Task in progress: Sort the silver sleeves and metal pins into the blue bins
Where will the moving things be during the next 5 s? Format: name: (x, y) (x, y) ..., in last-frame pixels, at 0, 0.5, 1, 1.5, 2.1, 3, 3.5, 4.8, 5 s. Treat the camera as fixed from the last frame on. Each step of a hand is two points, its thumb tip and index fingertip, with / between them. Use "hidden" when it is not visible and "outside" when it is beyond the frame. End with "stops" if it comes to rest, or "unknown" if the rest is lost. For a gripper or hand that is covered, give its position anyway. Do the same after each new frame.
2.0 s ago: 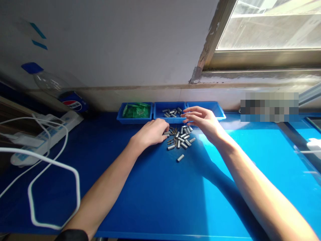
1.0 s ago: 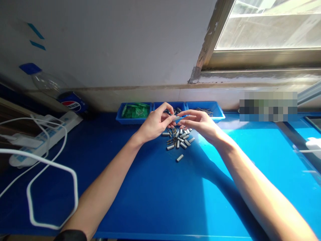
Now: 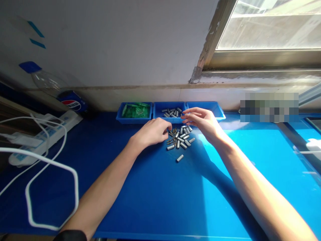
silver sleeve: (167, 133) (178, 120) (176, 121) hidden hidden hidden hidden hidden hidden
silver sleeve: hidden hidden hidden hidden (177, 128) (167, 114) hidden hidden hidden
left hand: (166, 133)/(171, 134) (179, 122)/(177, 121) (177, 124)/(175, 124) (165, 133)/(170, 134) (174, 126)/(179, 128) (168, 112)/(170, 113) (165, 132)/(172, 133) (172, 130)/(179, 130) (178, 128)/(182, 126)
right hand: (183, 115)/(183, 114) (178, 119)/(180, 119) (180, 118)/(180, 118) (187, 112)/(187, 111) (185, 117)/(185, 115) (193, 108)/(194, 107) (193, 108)/(194, 108) (190, 125)/(190, 126) (189, 127)/(187, 125)

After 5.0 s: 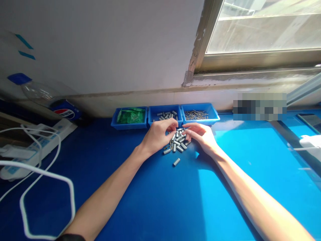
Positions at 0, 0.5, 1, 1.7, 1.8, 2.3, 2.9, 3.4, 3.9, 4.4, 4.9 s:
thin metal pin: (176, 130) (180, 129) (184, 129) hidden hidden hidden hidden hidden hidden hidden hidden
thin metal pin: hidden hidden hidden (169, 136) (171, 134) (180, 130) hidden hidden hidden hidden hidden
thin metal pin: hidden hidden hidden hidden hidden hidden (171, 137) (175, 131) (181, 129) (190, 120) hidden
left hand: (173, 132)/(177, 130) (177, 132)/(178, 129) (173, 133)/(176, 131) (165, 134)/(166, 138) (170, 133)/(171, 135) (179, 133)/(178, 131) (168, 135)/(173, 139) (170, 132)/(179, 129) (183, 131)/(178, 130) (176, 124)/(176, 127) (161, 134)/(168, 135)
right hand: (184, 131)/(182, 128) (182, 131)/(182, 130) (185, 129)/(187, 128) (190, 125)/(190, 123) (189, 126)/(189, 124) (182, 134)/(182, 131) (191, 124)/(192, 123) (187, 127)/(188, 126) (183, 131)/(184, 129) (191, 126)/(194, 119) (188, 129)/(189, 125)

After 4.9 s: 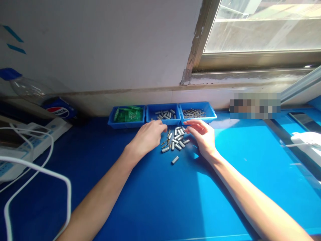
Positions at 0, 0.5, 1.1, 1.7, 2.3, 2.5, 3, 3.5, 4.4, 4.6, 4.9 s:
thin metal pin: hidden hidden hidden (160, 133) (178, 127) (180, 128) (188, 118) hidden hidden hidden hidden
thin metal pin: hidden hidden hidden hidden hidden hidden hidden (168, 131) (180, 127) (191, 116) hidden
left hand: (159, 133)/(166, 134) (154, 137)/(163, 137) (162, 136)/(169, 138) (148, 142)/(158, 137) (182, 128)/(175, 127) (183, 130)/(176, 129) (167, 135)/(172, 138) (162, 134)/(169, 133) (175, 129)/(178, 128) (172, 131)/(178, 130) (163, 133)/(171, 134)
right hand: (186, 127)/(187, 123) (185, 128)/(186, 124) (184, 129)/(185, 125) (184, 129)/(185, 125) (180, 133)/(180, 130) (180, 130)/(181, 130) (191, 121)/(194, 118) (187, 125)/(188, 125) (183, 127)/(184, 125) (193, 120)/(196, 114) (192, 124)/(194, 116)

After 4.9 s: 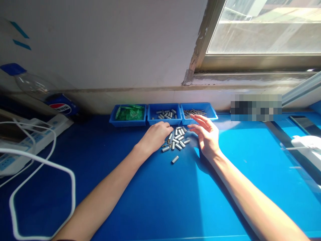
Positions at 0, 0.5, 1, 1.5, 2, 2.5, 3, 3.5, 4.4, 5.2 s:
silver sleeve: (171, 136) (171, 136) (171, 136) (171, 136) (176, 130) (173, 122) (168, 116) hidden hidden hidden
thin metal pin: hidden (175, 129) (181, 127) (191, 119) hidden hidden hidden hidden hidden hidden
thin metal pin: hidden hidden hidden hidden hidden (162, 143) (162, 143) (161, 143) (167, 130) hidden
left hand: (164, 132)/(171, 134) (172, 129)/(178, 128) (186, 128)/(177, 127) (170, 136)/(174, 132) (176, 129)/(179, 125) (178, 124)/(175, 123) (168, 121)/(171, 121) (162, 149)/(162, 144) (165, 133)/(165, 132) (163, 145)/(165, 146)
right hand: (193, 124)/(195, 116) (187, 128)/(188, 123) (182, 131)/(183, 129) (194, 121)/(196, 118) (185, 128)/(186, 125) (182, 131)/(182, 126) (184, 126)/(184, 125) (183, 123)/(184, 127) (168, 133)/(169, 131) (186, 124)/(191, 117)

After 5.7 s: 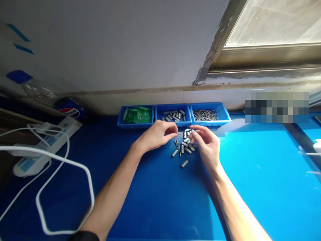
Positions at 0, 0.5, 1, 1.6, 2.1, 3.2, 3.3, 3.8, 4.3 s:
thin metal pin: (176, 144) (176, 144) (177, 146) (179, 141) (185, 135) hidden hidden hidden hidden
thin metal pin: hidden hidden hidden hidden (178, 146) (176, 141) (176, 140) (183, 135) (187, 133)
left hand: (177, 136)/(176, 138) (182, 133)/(179, 133) (174, 146)/(178, 145) (176, 141)/(175, 142) (182, 137)/(182, 138) (172, 141)/(175, 145) (173, 140)/(175, 145) (180, 137)/(184, 136) (184, 138)/(185, 132)
right hand: (192, 132)/(190, 129) (185, 134)/(185, 132) (200, 126)/(206, 118) (190, 132)/(192, 128) (186, 135)/(187, 132) (194, 133)/(196, 124) (194, 133)/(197, 124) (195, 132)/(197, 125) (191, 135)/(191, 134)

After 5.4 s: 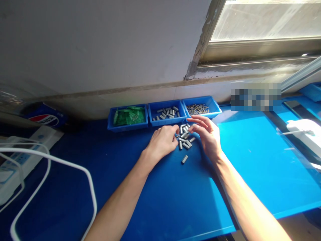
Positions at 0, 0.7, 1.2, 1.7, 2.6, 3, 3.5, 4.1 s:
silver sleeve: (174, 150) (174, 150) (174, 150) (171, 142) (182, 128) (181, 129) (171, 116) hidden
thin metal pin: (177, 139) (176, 129) (183, 126) hidden hidden hidden hidden hidden
left hand: (173, 140)/(178, 137) (175, 129)/(175, 131) (183, 130)/(179, 129) (171, 145)/(173, 144) (183, 131)/(178, 127) (183, 132)/(180, 129) (171, 117)/(172, 115) (178, 134)/(182, 136)
right hand: (193, 126)/(192, 118) (192, 123)/(191, 120) (186, 128)/(187, 125) (192, 123)/(193, 116) (185, 130)/(184, 126) (183, 132)/(182, 127) (187, 126)/(186, 125) (195, 121)/(193, 125)

